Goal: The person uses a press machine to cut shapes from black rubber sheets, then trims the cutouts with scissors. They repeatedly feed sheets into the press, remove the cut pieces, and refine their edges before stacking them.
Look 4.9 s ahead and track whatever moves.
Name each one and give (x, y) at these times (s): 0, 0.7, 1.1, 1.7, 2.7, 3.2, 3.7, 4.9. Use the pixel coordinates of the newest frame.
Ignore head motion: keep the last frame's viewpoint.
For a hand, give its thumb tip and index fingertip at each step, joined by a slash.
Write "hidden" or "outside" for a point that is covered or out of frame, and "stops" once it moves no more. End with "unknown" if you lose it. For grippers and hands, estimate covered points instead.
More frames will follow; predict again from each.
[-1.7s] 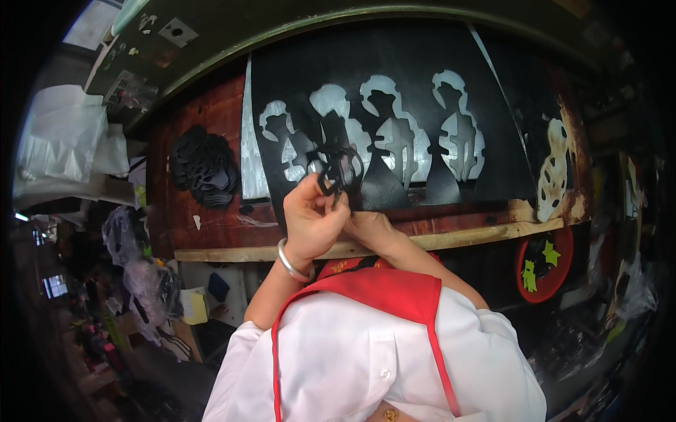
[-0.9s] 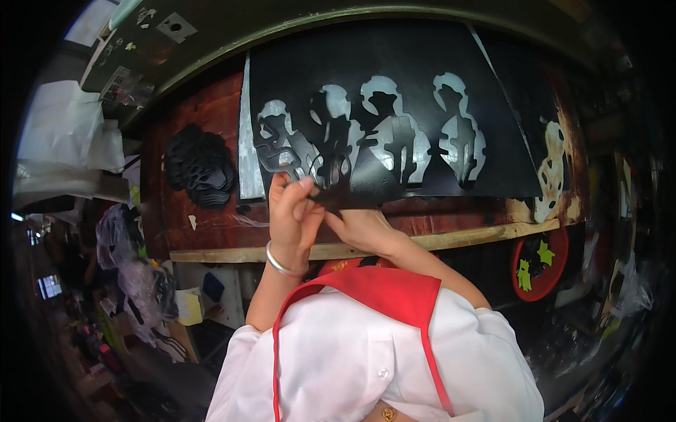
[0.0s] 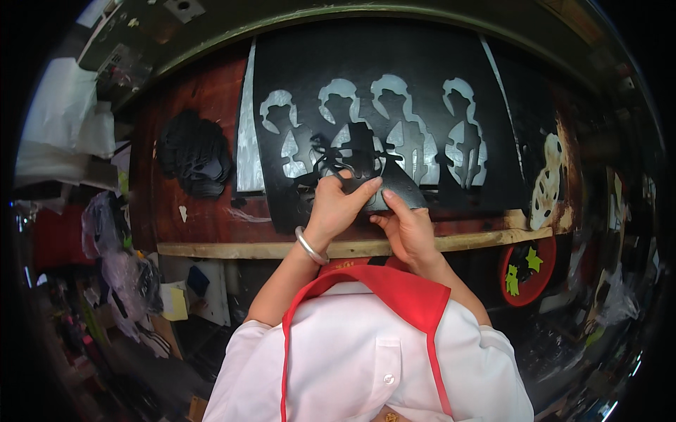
teal-handled scissors: hidden hidden hidden hidden hidden outside (457, 196) (457, 214)
black rubber cutout piece: (346, 169) (332, 176) (333, 156) (342, 160) (343, 190) (340, 177) (343, 173) (343, 165)
black rubber sheet: (380, 121) (385, 105) (384, 100) (382, 111) (376, 111) stops
left hand: (374, 184)/(369, 186) (360, 205)/(359, 199) (319, 135)/(339, 143) (353, 152)/(369, 162) (370, 226)/(368, 214) (357, 209)/(362, 210) (351, 205)/(358, 199) (366, 190)/(365, 189)
right hand: (387, 191)/(382, 182) (351, 130)/(356, 150) (385, 137)/(379, 134) (389, 190)/(383, 181) outside outside (468, 216)/(478, 203) (453, 233)/(457, 196)

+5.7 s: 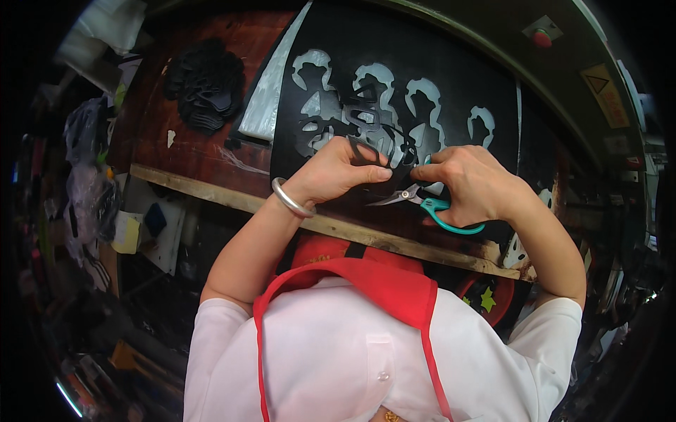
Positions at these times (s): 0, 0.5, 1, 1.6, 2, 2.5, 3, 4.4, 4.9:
teal-handled scissors: (428, 203) (431, 202) (419, 193) (375, 209) (373, 203) (390, 206) (381, 223) (381, 230) (385, 233)
black rubber cutout piece: (364, 137) (369, 139) (351, 114) (344, 126) (341, 132) (359, 150) (353, 192) (344, 208) (345, 210)
left hand: (388, 176)/(387, 173) (385, 168)/(386, 163) (357, 119)/(354, 116) (349, 129)/(344, 130) (345, 163)/(354, 155) (373, 157)/(363, 145) (356, 177)/(362, 186) (355, 190)/(353, 199) (354, 191)/(352, 200)
right hand: (439, 212)/(421, 179) (445, 203)/(431, 185) (418, 206)/(422, 185) (347, 209)/(365, 171) (349, 204)/(356, 182) (390, 208)/(365, 206) (379, 240)/(359, 216) (395, 248)/(356, 230) (398, 253)/(362, 239)

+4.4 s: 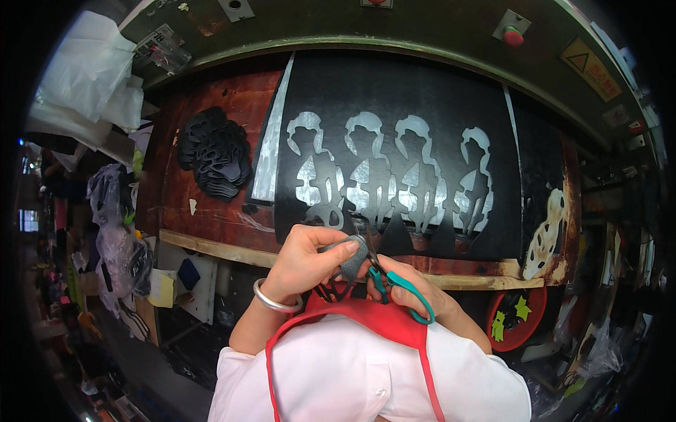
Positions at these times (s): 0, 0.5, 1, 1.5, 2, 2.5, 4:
teal-handled scissors: (382, 276) (387, 279) (390, 281) (389, 284) (387, 280) (387, 280) (405, 277)
left hand: (355, 244)/(357, 251) (356, 245)/(357, 252) (355, 246)/(356, 252) (354, 247)/(353, 255) (356, 253)/(355, 260) (357, 253)/(356, 261) (341, 248)/(348, 247)
right hand: (392, 292)/(364, 277) (396, 297)/(369, 284) (398, 300)/(374, 290) (409, 302)/(371, 290) (395, 308)/(370, 284) (404, 300)/(370, 286) (392, 306)/(382, 261)

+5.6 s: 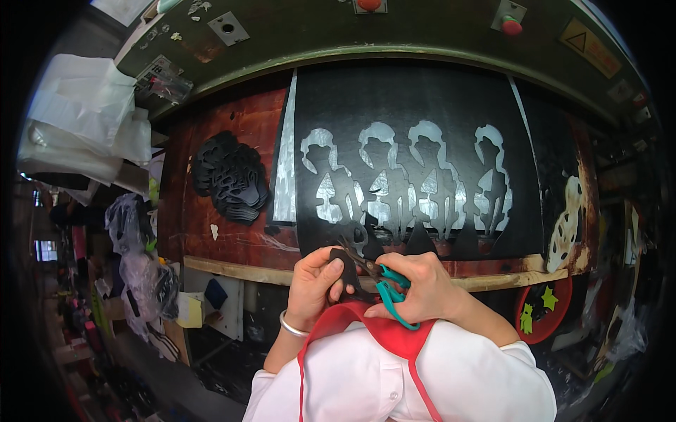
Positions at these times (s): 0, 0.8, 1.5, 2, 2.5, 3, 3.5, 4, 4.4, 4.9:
teal-handled scissors: (382, 282) (379, 283) (388, 279) (394, 276) (388, 281) (382, 283) (447, 228) (469, 224) (467, 221) (503, 185)
black rubber cutout piece: (345, 271) (349, 272) (342, 276) (344, 280) (333, 286) (325, 287) (283, 236) (165, 144) (241, 183) (238, 184)
left hand: (335, 259)/(347, 254) (337, 260)/(350, 256) (338, 263)/(347, 260) (344, 275)/(352, 267) (342, 289)/(351, 279) (333, 292)/(344, 281) (240, 237)/(237, 230) (165, 145)/(169, 121) (264, 208)/(262, 182) (201, 198)/(191, 190)
right hand: (368, 316)/(380, 272) (363, 315)/(375, 267) (385, 313)/(391, 273) (390, 307)/(385, 257) (388, 307)/(384, 261) (381, 309)/(379, 270) (436, 228)/(426, 214) (469, 214)/(456, 212) (464, 210)/(454, 209) (489, 179)/(496, 169)

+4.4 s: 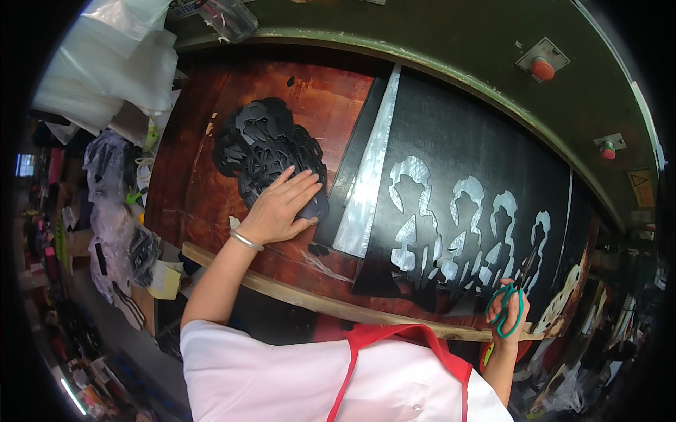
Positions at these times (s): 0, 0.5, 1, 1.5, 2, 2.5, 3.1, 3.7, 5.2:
teal-handled scissors: (511, 299) (543, 275) (567, 243) hidden (619, 61) stops
left hand: (311, 218)/(319, 186) (224, 177)/(211, 163) (223, 154)/(213, 146) (239, 111)/(236, 98) (280, 213)/(280, 202) (364, 252)/(348, 227) (280, 201)/(273, 192) (267, 125)/(261, 107) (251, 117)/(250, 107)
right hand: (515, 291)/(501, 281) (537, 267)/(540, 256) (552, 250)/(574, 230) unknown

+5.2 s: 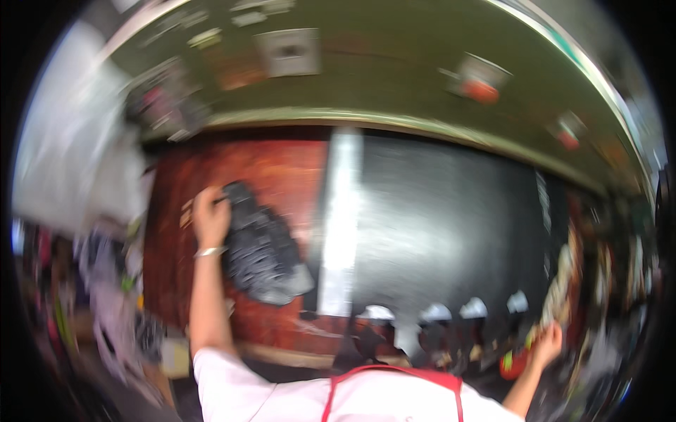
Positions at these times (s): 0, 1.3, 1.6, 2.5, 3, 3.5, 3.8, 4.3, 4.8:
white cutting die: (558, 290) (560, 286) (566, 294) (524, 242) stops
pile of black rubber scraps: hidden (559, 269) (559, 269) (559, 269) (559, 269) (569, 265) (568, 286) (561, 291) (559, 293)
left hand: (220, 202)/(218, 192) (322, 241)/(314, 221) (320, 241)/(314, 223) (329, 247)/(322, 230) (450, 219)/(460, 195) (553, 223)/(557, 211) (554, 272)/(554, 264) (524, 301)/(544, 266) (525, 303)/(545, 275)
right hand: (549, 324)/(548, 322) (538, 305)/(560, 293) (568, 316)/(559, 291) (562, 285)/(567, 279) (535, 196)/(543, 182) (534, 286)/(533, 277) (568, 286)/(566, 281) (545, 293)/(558, 276) (544, 291)/(553, 284)

